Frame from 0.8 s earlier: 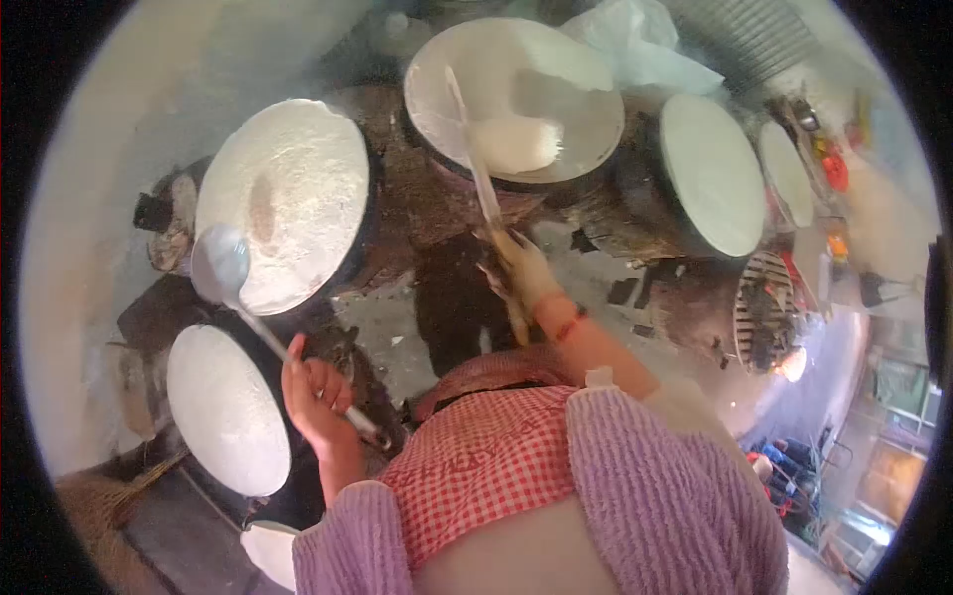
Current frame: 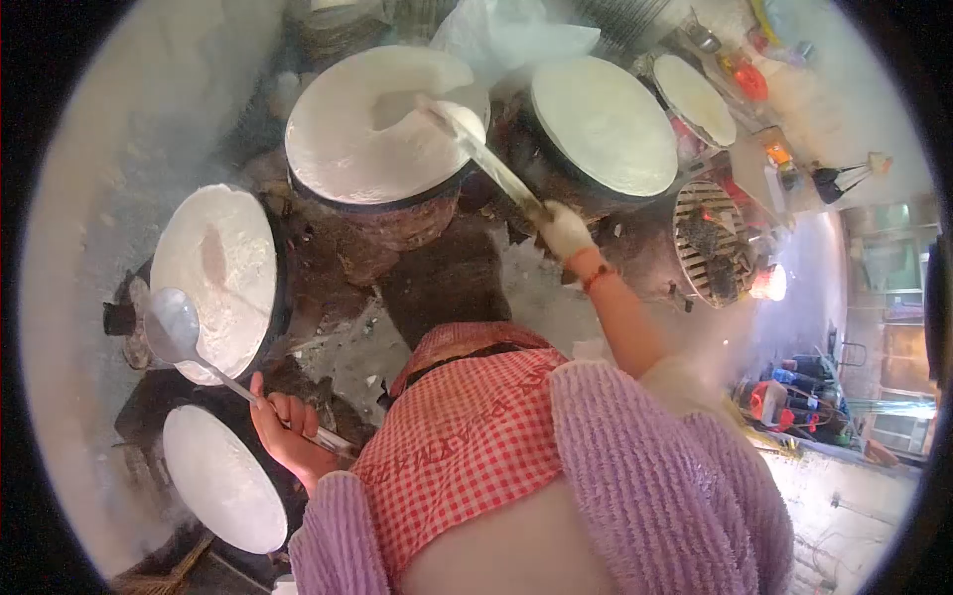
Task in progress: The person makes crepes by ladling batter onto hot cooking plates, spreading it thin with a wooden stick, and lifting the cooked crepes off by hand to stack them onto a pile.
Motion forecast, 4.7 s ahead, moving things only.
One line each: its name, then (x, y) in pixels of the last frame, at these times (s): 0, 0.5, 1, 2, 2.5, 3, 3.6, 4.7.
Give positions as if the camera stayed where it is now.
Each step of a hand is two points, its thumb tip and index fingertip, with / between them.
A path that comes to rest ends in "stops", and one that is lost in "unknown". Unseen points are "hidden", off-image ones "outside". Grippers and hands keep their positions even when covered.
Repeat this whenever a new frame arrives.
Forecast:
metal ladle: (226, 381) (275, 331) (236, 343) (315, 196) (373, 195) (277, 171) (226, 385) outside
flat wooden spreading stick: (485, 158) (481, 109) (433, 116) (488, 153) (417, 151) (406, 172) (393, 198) outside
left hand: (254, 397)/(256, 374) (310, 349)/(306, 328) (263, 351)/(259, 340) (314, 208)/(335, 203) (378, 198)/(381, 200) (253, 217)/(294, 179) (234, 436)/(246, 388) outside
right hand: (524, 212)/(536, 217) (509, 141)/(503, 166) (468, 165)/(467, 156) (507, 194)/(499, 178) (457, 213)/(452, 201) (465, 185)/(463, 175) (465, 228)/(453, 207) outside/(320, 590)

